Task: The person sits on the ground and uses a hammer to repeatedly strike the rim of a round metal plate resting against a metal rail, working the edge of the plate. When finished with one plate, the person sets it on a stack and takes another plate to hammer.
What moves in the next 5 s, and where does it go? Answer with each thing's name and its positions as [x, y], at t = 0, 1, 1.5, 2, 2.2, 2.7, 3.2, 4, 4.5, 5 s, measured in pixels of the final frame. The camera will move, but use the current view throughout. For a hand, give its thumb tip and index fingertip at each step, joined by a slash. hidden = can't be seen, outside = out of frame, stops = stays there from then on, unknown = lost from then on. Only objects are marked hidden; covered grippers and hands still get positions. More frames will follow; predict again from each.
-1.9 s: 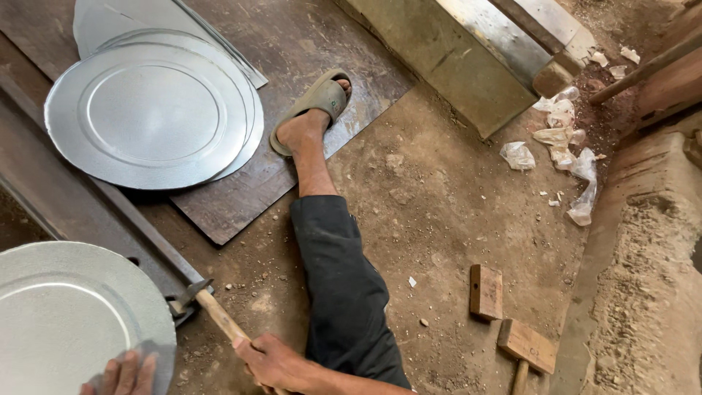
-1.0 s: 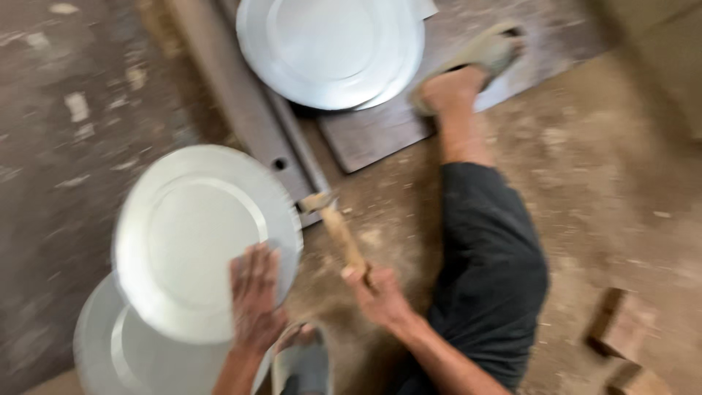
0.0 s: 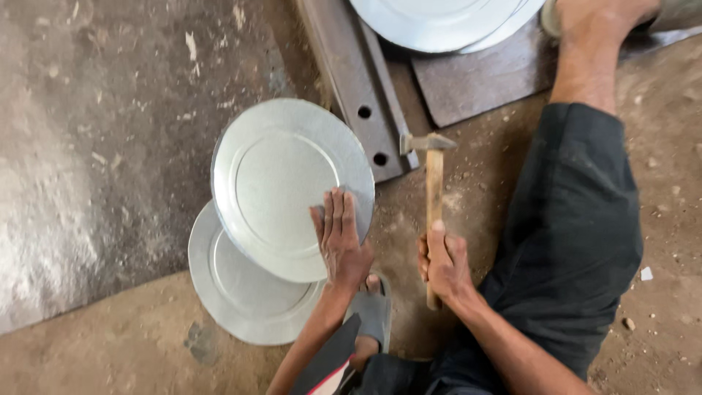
wooden-handled hammer: [434, 212] [425, 209] [441, 199] [434, 202] [456, 190] [465, 185] [457, 189] [430, 202] stops
round metal plate: [292, 191] [290, 186] stops
left hand: [367, 228]/[344, 194] [361, 212]/[342, 173] [378, 224]/[352, 178] [350, 236]/[347, 204] [356, 230]/[349, 200] [365, 217]/[352, 188] [365, 203]/[349, 172] [347, 229]/[352, 200] [363, 221]/[357, 192] [367, 207]/[355, 179]
right hand: [427, 226]/[420, 254] [423, 229]/[418, 253] [439, 221]/[434, 242] [444, 216]/[436, 237] [450, 210]/[441, 236] [453, 210]/[446, 231] [447, 211]/[439, 236] [440, 218]/[430, 237] [446, 209]/[440, 234] [445, 209]/[442, 238]

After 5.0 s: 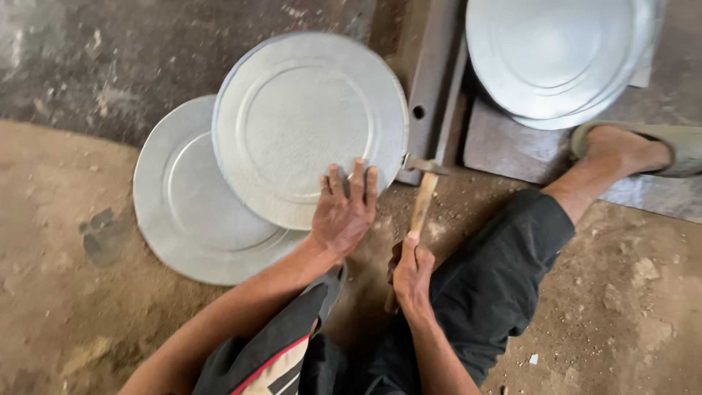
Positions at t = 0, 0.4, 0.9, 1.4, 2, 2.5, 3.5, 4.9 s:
wooden-handled hammer: [417, 225] [438, 228] [410, 231] [416, 228] [418, 225] [414, 226] [427, 225] [432, 226]
left hand: [364, 197]/[371, 167] [369, 190]/[375, 159] [325, 212]/[353, 190] [352, 209]/[365, 180] [361, 196]/[372, 167] [366, 191]/[379, 158] [339, 201]/[355, 169] [373, 189]/[376, 167]

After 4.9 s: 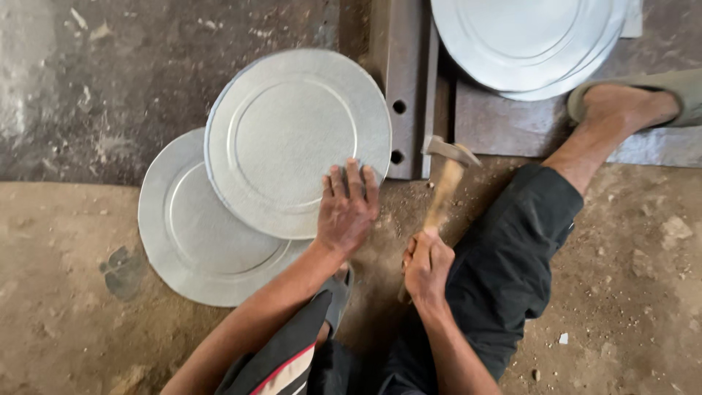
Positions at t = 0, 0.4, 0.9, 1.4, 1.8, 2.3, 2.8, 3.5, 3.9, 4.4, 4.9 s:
wooden-handled hammer: [433, 215] [414, 219] [434, 218] [430, 216] [411, 218] [422, 217] [445, 221] [435, 220] [409, 219] [407, 219] [446, 222]
round metal plate: [298, 143] [298, 139] [299, 140] [297, 141] [297, 141] [299, 140] [298, 139] [299, 139] [298, 137] [298, 134] [299, 128]
left hand: [365, 188]/[364, 166] [367, 193]/[371, 163] [324, 216]/[344, 188] [340, 208]/[348, 175] [351, 198]/[353, 166] [356, 188]/[357, 157] [351, 208]/[367, 176] [331, 213]/[352, 182] [347, 205]/[354, 172] [352, 189]/[356, 158] [324, 202]/[355, 178]
right hand: [423, 229]/[410, 247] [420, 230]/[406, 253] [422, 232]/[403, 250] [422, 230]/[405, 249] [418, 228]/[402, 248] [422, 227]/[404, 250] [437, 237]/[414, 250] [424, 232]/[404, 248] [418, 230]/[402, 252] [417, 228]/[397, 253] [435, 238]/[413, 247]

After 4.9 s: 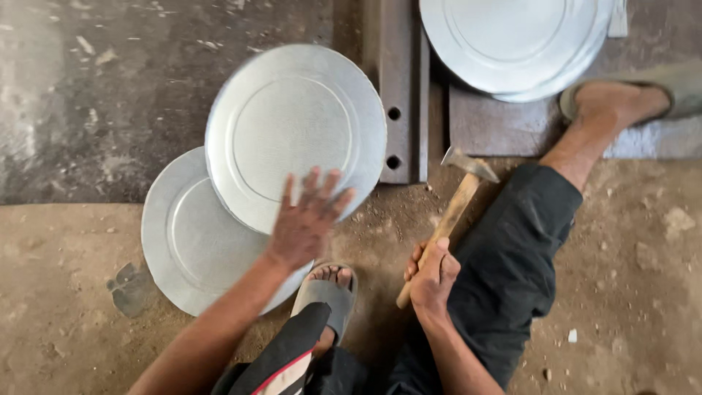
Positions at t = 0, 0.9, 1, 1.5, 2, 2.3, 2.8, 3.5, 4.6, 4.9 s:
wooden-handled hammer: [445, 225] [437, 222] [415, 221] [431, 224] [444, 222] [412, 227] [420, 220] [434, 218] [414, 227] [421, 212]
round metal plate: [296, 139] [299, 150] stops
left hand: [323, 211]/[352, 185] [334, 225]/[353, 188] [335, 223]/[352, 186] [343, 218]/[354, 179] [352, 227]/[351, 182] [311, 228]/[336, 204] [333, 228]/[342, 195] [349, 213]/[350, 182] [329, 224]/[342, 194] [334, 222]/[345, 191]
right hand: [435, 241]/[414, 252] [430, 227]/[412, 245] [422, 228]/[408, 247] [425, 233]/[410, 252] [439, 236]/[420, 252] [418, 238]/[405, 256] [426, 230]/[411, 251] [424, 233]/[412, 250] [421, 235]/[406, 257] [431, 220]/[415, 242]

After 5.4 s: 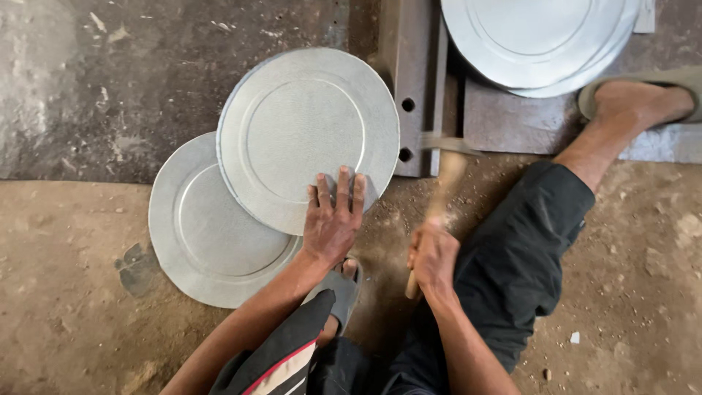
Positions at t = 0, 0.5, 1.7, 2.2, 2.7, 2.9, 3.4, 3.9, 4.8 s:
wooden-handled hammer: [434, 211] [439, 213] [440, 216] [447, 205] [436, 207] [417, 215] [420, 215] [451, 219] [431, 228]
round metal plate: [308, 140] [306, 141] [300, 152] [301, 147] [300, 150] [300, 148] [305, 143] [303, 138] [301, 132]
left hand: [349, 207]/[357, 173] [358, 195]/[361, 163] [336, 210]/[346, 183] [345, 215]/[352, 187] [350, 211]/[353, 183] [354, 206]/[355, 178] [360, 196]/[359, 168] [356, 216]/[362, 183] [334, 196]/[351, 168]
right hand: [431, 221]/[417, 240] [428, 224]/[411, 245] [441, 229]/[418, 243] [439, 212]/[421, 234] [433, 219]/[416, 241] [428, 224]/[413, 247] [424, 225]/[411, 246] [445, 232]/[424, 245] [433, 228]/[415, 252]

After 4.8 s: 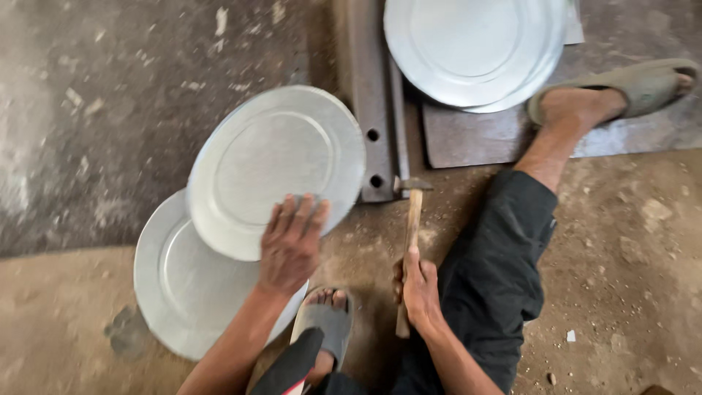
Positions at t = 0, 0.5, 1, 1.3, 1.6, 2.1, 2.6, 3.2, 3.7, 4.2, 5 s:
wooden-handled hammer: [411, 247] [394, 260] [395, 269] [400, 249] [401, 234] [428, 243] [475, 243] [666, 134] [594, 134] [550, 273] [395, 257]
round metal plate: [276, 172] outside outside stops
round metal plate: [215, 276] [215, 276] [215, 276] [218, 263] [220, 259] [200, 236] [94, 106] [175, 147] stops
left hand: [311, 230]/[324, 201] [303, 48]/[302, 38] [297, 190]/[292, 154] [177, 307]/[126, 298] [170, 292]/[114, 290] [90, 240]/[87, 250] [155, 193]/[126, 166] [292, 343]/[332, 341] [153, 373]/[205, 377] [291, 286]/[275, 281] [296, 305]/[276, 308]
right hand: [413, 247]/[400, 273] [395, 256]/[388, 285] [396, 263]/[390, 295] [398, 247]/[392, 273] [399, 231]/[396, 253] [425, 241]/[420, 262] [473, 243]/[466, 259] [485, 151]/[484, 168] [505, 220]/[506, 233] [543, 265]/[550, 277] [426, 285]/[453, 285]

